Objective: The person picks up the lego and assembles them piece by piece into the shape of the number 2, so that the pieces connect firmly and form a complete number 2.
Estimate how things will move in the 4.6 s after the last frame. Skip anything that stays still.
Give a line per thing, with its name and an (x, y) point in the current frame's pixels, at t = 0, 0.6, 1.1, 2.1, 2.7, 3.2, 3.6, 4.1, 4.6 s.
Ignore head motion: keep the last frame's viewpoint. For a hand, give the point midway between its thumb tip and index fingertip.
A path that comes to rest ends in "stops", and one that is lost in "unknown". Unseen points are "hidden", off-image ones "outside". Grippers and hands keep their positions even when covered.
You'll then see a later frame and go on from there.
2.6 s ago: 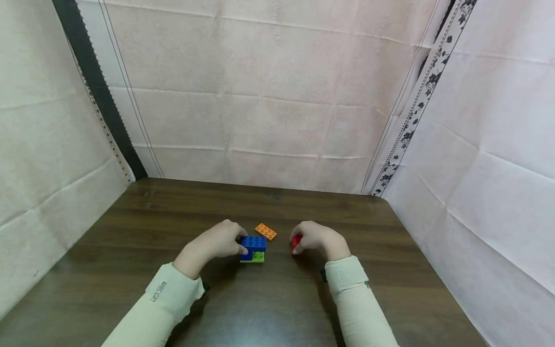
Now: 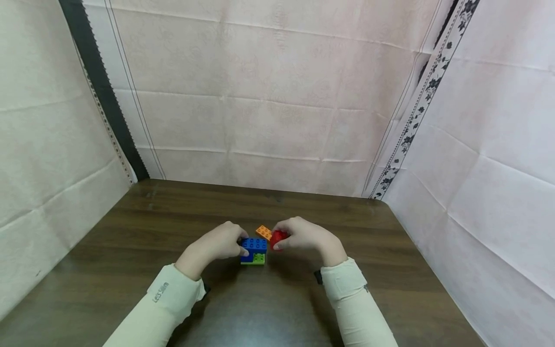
red lego brick: (278, 239) (274, 238) (268, 238) (265, 237) stops
right hand: (271, 242) (265, 241) (260, 243) (255, 242) stops

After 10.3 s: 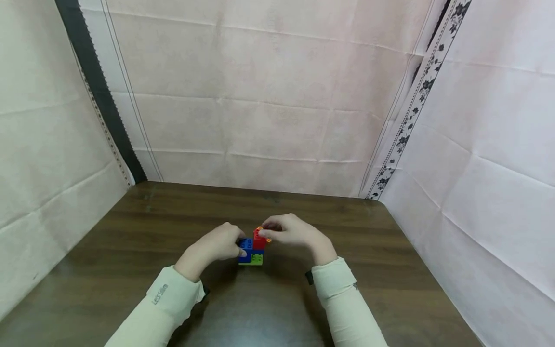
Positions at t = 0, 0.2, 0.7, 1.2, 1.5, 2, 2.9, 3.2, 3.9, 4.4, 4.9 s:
flat orange lego plate: (265, 233) (265, 233) (265, 233) (267, 235) (266, 234) (264, 231) (261, 228) (262, 225) (260, 219) (253, 230) (254, 231)
right hand: (259, 233) (267, 226) (269, 233) (268, 239) (267, 239) (266, 238) (265, 232) (265, 228) (264, 224) (258, 233) (258, 234)

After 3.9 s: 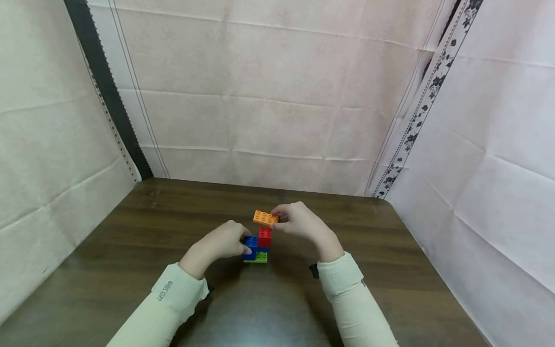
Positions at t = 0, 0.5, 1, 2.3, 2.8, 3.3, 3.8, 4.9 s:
flat orange lego plate: (265, 218) (258, 228) stops
right hand: (269, 222) (263, 231) (263, 233) (264, 236) (263, 235) (263, 235) (263, 235) (267, 240)

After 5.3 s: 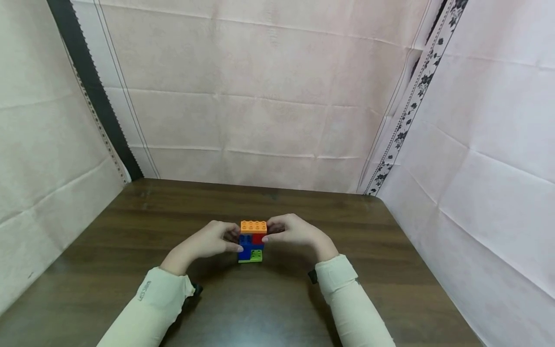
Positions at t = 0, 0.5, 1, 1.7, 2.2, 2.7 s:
red lego brick: (258, 239) (258, 240) (258, 240) (264, 227) stops
flat orange lego plate: (254, 227) (253, 229) (253, 229) (259, 216) (260, 217) (261, 223)

